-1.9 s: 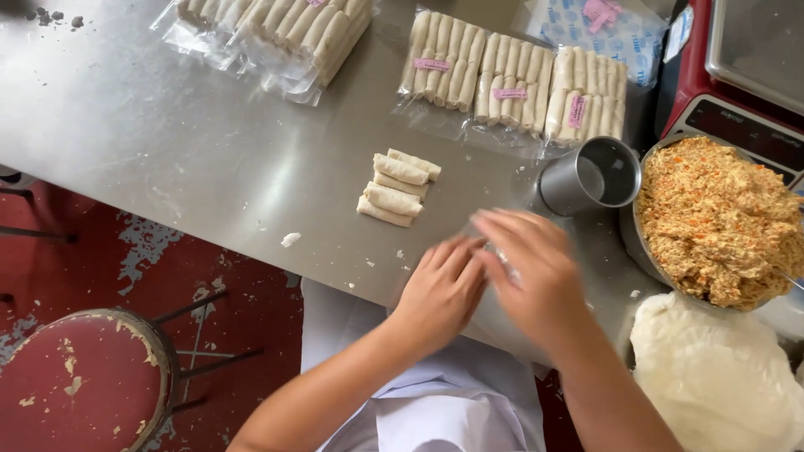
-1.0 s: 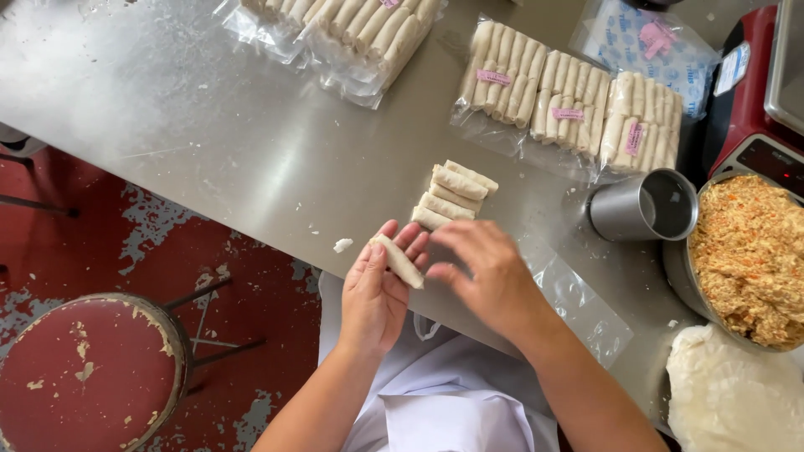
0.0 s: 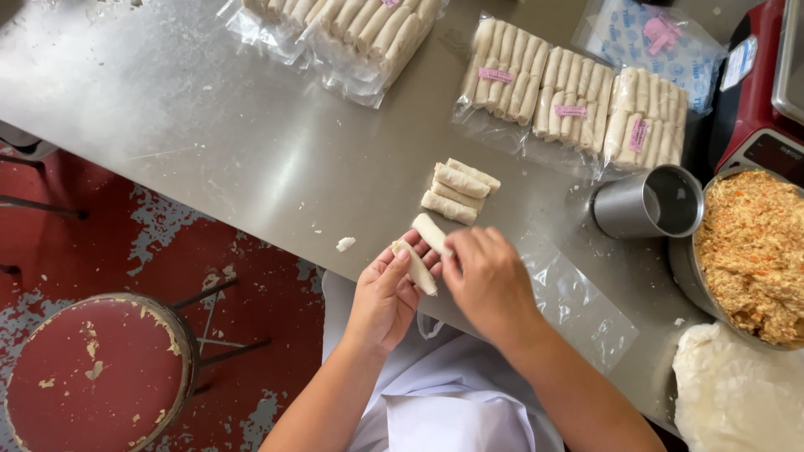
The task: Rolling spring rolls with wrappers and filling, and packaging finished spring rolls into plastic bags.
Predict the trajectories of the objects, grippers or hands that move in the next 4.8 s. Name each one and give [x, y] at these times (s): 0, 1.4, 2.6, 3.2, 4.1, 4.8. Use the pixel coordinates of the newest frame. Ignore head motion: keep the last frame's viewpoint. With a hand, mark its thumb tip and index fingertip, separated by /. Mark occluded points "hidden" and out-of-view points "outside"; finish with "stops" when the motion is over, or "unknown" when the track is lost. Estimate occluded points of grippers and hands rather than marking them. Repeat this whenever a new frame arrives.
spring roll: [416, 267] [387, 284] [417, 289] [400, 285] [420, 291] [389, 288]
spring roll: [432, 234] [396, 269] [433, 280] [409, 274] [432, 282] [397, 278]
spring roll: [448, 208] [445, 205] [452, 261] [422, 259] [452, 274] [411, 265]
spring roll: [461, 181] [461, 181] [461, 181] [455, 175] [471, 271] [422, 254]
spring roll: [457, 196] [457, 196] [457, 196] [457, 196] [457, 196] [443, 187]
left hand: [407, 252]/[417, 231] [393, 256]/[393, 230] [441, 268]/[442, 232] [413, 250]/[412, 231] [469, 295]/[456, 256] [410, 258]/[398, 224]
right hand: [447, 257]/[452, 252] [455, 229]/[463, 213] [467, 282]/[461, 253] [476, 210]/[485, 191] [481, 291]/[494, 282] [454, 211]/[456, 176]

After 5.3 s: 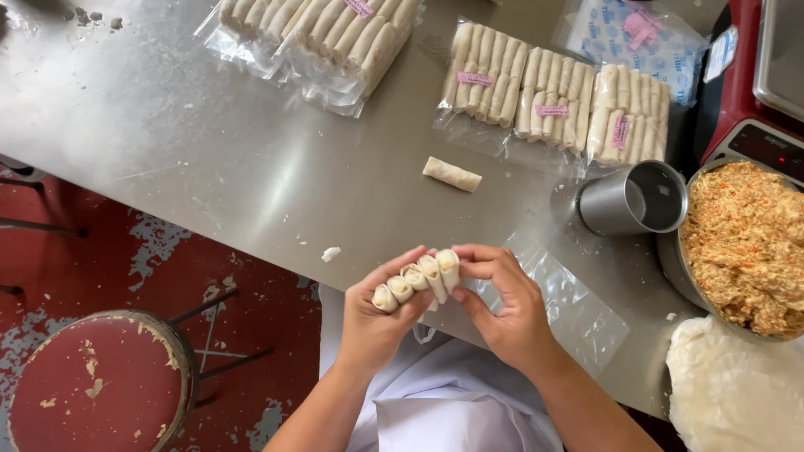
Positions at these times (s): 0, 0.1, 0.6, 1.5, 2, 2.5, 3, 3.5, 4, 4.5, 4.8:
spring roll: [386, 299] [391, 301] [415, 317] [547, 369] [607, 392] [627, 383] [598, 347] [573, 316] [563, 290] [608, 257] [668, 252]
spring roll: [401, 289] [406, 291] [433, 311] [562, 363] [621, 387] [646, 385] [615, 346] [589, 312] [581, 283] [629, 252] [692, 244]
spring roll: [417, 280] [423, 283] [449, 303] [579, 358] [639, 382] [668, 390] [636, 347] [608, 310] [601, 282] [653, 253] [725, 246]
spring roll: [432, 276] [440, 281] [465, 297] [597, 354] [659, 379] [692, 395] [657, 347] [627, 308] [620, 281] [676, 254] [759, 251]
spring roll: [448, 269] [460, 278] [483, 287] [612, 347] [673, 375] [713, 401] [676, 350] [645, 308] [638, 279] [696, 255] [795, 255]
clear plastic bag: [565, 301] [565, 301] [565, 301] [537, 297] [552, 305] [548, 301] [554, 279] [592, 260] [588, 250] [641, 235] [681, 254]
left hand: [435, 298]/[418, 250] [443, 303]/[429, 253] [452, 300]/[451, 260] [600, 363]/[590, 355] [579, 350]/[599, 354] [582, 359]/[604, 356] [607, 373]/[629, 346] [617, 372]/[671, 347] [607, 360]/[654, 333] [646, 369]/[687, 342] [664, 415]/[726, 413]
right hand: [450, 289]/[453, 266] [469, 290]/[478, 260] [489, 306]/[489, 274] [744, 433]/[764, 382] [631, 413]/[656, 357] [631, 416]/[691, 387] [602, 399]/[625, 344] [619, 358]/[627, 317] [608, 308]/[618, 260] [614, 304]/[711, 284] [665, 281]/outside

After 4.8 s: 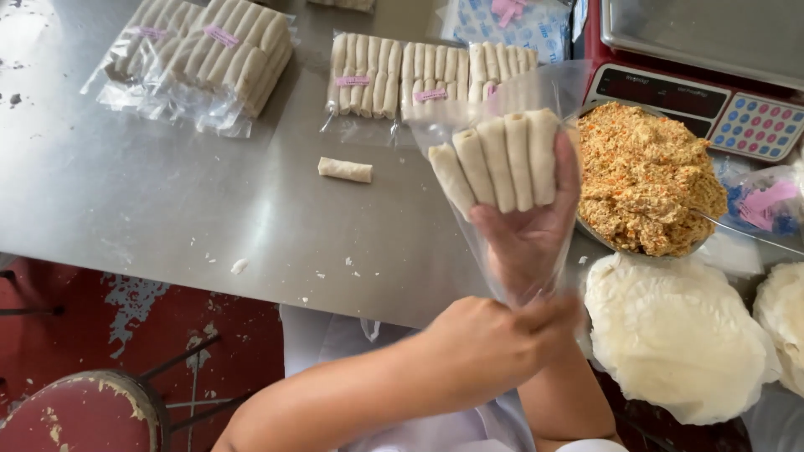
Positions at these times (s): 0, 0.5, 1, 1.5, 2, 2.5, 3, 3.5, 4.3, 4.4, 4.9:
spring roll: [454, 181] [423, 258] [428, 189] [432, 188] [408, 277] [405, 271] [405, 271] [405, 271] [405, 271] [403, 265] [393, 236]
spring roll: [476, 169] [442, 247] [448, 180] [452, 179] [417, 267] [415, 261] [415, 261] [415, 261] [415, 261] [414, 256] [407, 232]
spring roll: [498, 164] [459, 238] [466, 172] [471, 172] [423, 257] [424, 251] [424, 251] [424, 251] [424, 251] [423, 247] [420, 228]
spring roll: [519, 161] [471, 227] [481, 166] [486, 165] [429, 246] [432, 242] [432, 242] [432, 242] [432, 242] [432, 239] [432, 223]
spring roll: [543, 157] [484, 213] [496, 159] [499, 158] [433, 233] [439, 230] [439, 230] [439, 230] [439, 230] [439, 230] [443, 219]
spring roll: [345, 169] [345, 169] [345, 169] [345, 169] [345, 169] [367, 188] [551, 145] [586, 145] [465, 229] [463, 229] [460, 240]
clear plastic bag: [502, 186] [481, 245] [478, 203] [484, 208] [458, 270] [453, 271] [455, 265] [453, 262] [452, 255] [453, 260] [424, 255]
left hand: [522, 337]/[574, 322] [487, 148]/[492, 120] [501, 346]/[547, 321] [490, 305]/[531, 287] [402, 230]/[420, 208] [358, 198]/[374, 177] [397, 260]/[385, 217] [506, 298]/[505, 285] [489, 296]/[494, 275] [456, 286]/[448, 253] [459, 317]/[472, 246]
right hand: [477, 211]/[562, 135] [454, 276]/[478, 190] [459, 218]/[508, 146] [465, 216]/[514, 146] [424, 267]/[434, 221] [558, 319]/[541, 296] [557, 158]/[559, 135] [599, 175]/[612, 156] [490, 260]/[486, 237] [502, 263]/[505, 255] [475, 292]/[485, 301]

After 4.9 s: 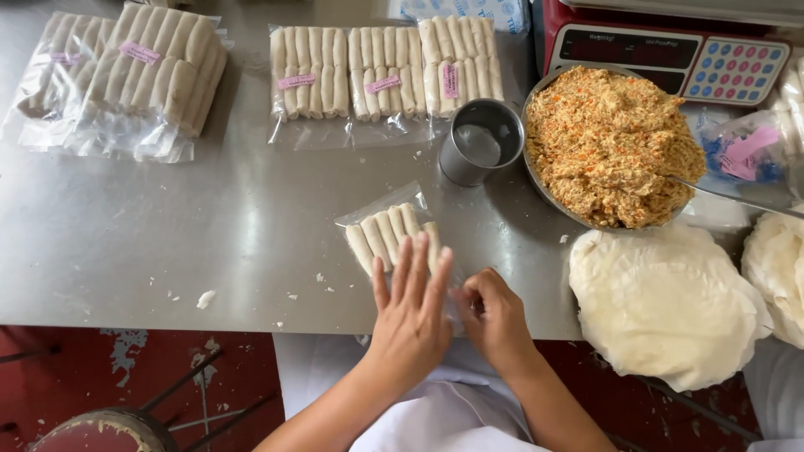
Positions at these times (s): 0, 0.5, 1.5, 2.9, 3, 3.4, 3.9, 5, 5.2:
spring roll: [361, 250] [357, 238] [295, 149] stops
spring roll: [376, 242] [373, 230] [306, 152] stops
spring roll: [389, 236] [385, 224] [319, 153] stops
spring roll: [401, 230] [397, 222] [332, 153] [334, 159] stops
spring roll: [412, 223] [409, 219] [345, 153] [348, 162] stops
spring roll: [432, 244] [425, 219] [360, 153] [365, 166] stops
clear plastic bag: [402, 257] [400, 252] [335, 200] [318, 198] stops
thin spring roll wrapper: hidden hidden hidden [612, 315] [563, 304] [477, 366] [502, 363] [464, 285] [464, 285]
left hand: [443, 323]/[444, 251] [391, 299]/[414, 231] [307, 210]/[324, 188] [576, 340]/[582, 327] [539, 325]/[538, 316] [398, 263]/[395, 222] [473, 370]/[466, 319] [521, 164]/[507, 157] [509, 232]/[519, 212]
right hand: [457, 293]/[467, 302] [460, 301]/[454, 300] [382, 280]/[385, 264] [596, 344]/[602, 332] [556, 338]/[560, 313] [527, 351]/[523, 353] [519, 362]/[508, 351] [503, 281]/[500, 272] [497, 282]/[498, 276]

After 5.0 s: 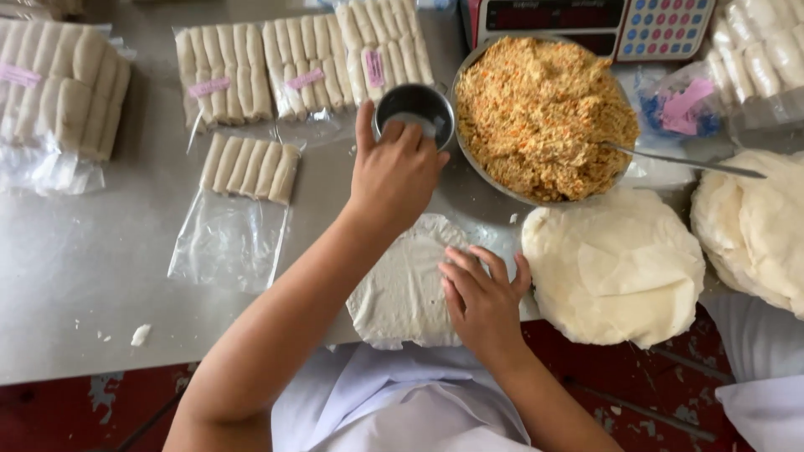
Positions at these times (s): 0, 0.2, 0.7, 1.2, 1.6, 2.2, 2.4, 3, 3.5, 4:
thin spring roll wrapper: [412, 284] [412, 284] [412, 284] [412, 284] [412, 284] [412, 284] [412, 284] [412, 284] [412, 284] [406, 262]
metal fork: [681, 159] [681, 159] [681, 159] [681, 159] [656, 149] [631, 193] [631, 176] [452, 301] [623, 235] [673, 167]
dollop of orange filling: hidden hidden hidden hidden hidden hidden [562, 166] [407, 303] [409, 304] hidden
left hand: [443, 152]/[428, 145] [442, 223]/[450, 201] [430, 160]/[418, 145] [425, 286]/[391, 230] [427, 296]/[399, 246] [402, 295]/[416, 269] [398, 294]/[416, 274] [338, 295]/[346, 273] [374, 366]/[367, 345] [375, 278]/[372, 281]
right hand: [446, 273]/[443, 265] [441, 275]/[442, 268] [445, 278]/[449, 254] [460, 279]/[459, 261] [731, 169]/[698, 154] [671, 216]/[656, 198] [656, 196]/[645, 176] [503, 305]/[485, 299] [688, 261]/[660, 237] [459, 307]/[445, 273]

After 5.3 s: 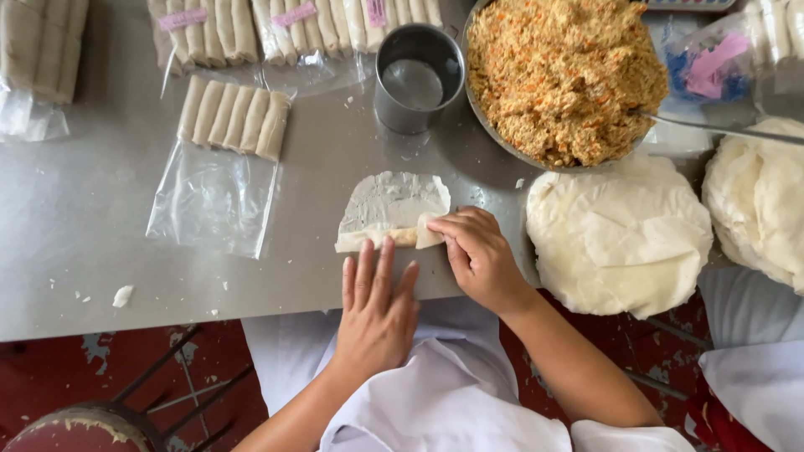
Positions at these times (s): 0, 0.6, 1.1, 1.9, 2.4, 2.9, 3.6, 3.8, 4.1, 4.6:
thin spring roll wrapper: [396, 215] [391, 217] [391, 216] [398, 214] [412, 214] [414, 201] [419, 183] [417, 166] [430, 202] [452, 228]
left hand: [414, 301]/[415, 266] [400, 294]/[424, 277] [439, 303]/[457, 299] [385, 248]/[387, 243] [393, 233]/[393, 227] [415, 216]/[417, 203] [396, 185]/[397, 177] [396, 174]/[396, 149] [406, 178]/[412, 187] [431, 231]/[444, 199]
right hand: [447, 236]/[428, 227] [451, 240]/[424, 236] [459, 247]/[426, 240] [429, 241]/[412, 235] [434, 225]/[425, 221] [420, 215]/[422, 203] [439, 188]/[432, 173] [451, 182]/[435, 152] [447, 213]/[446, 188] [473, 236]/[486, 224]

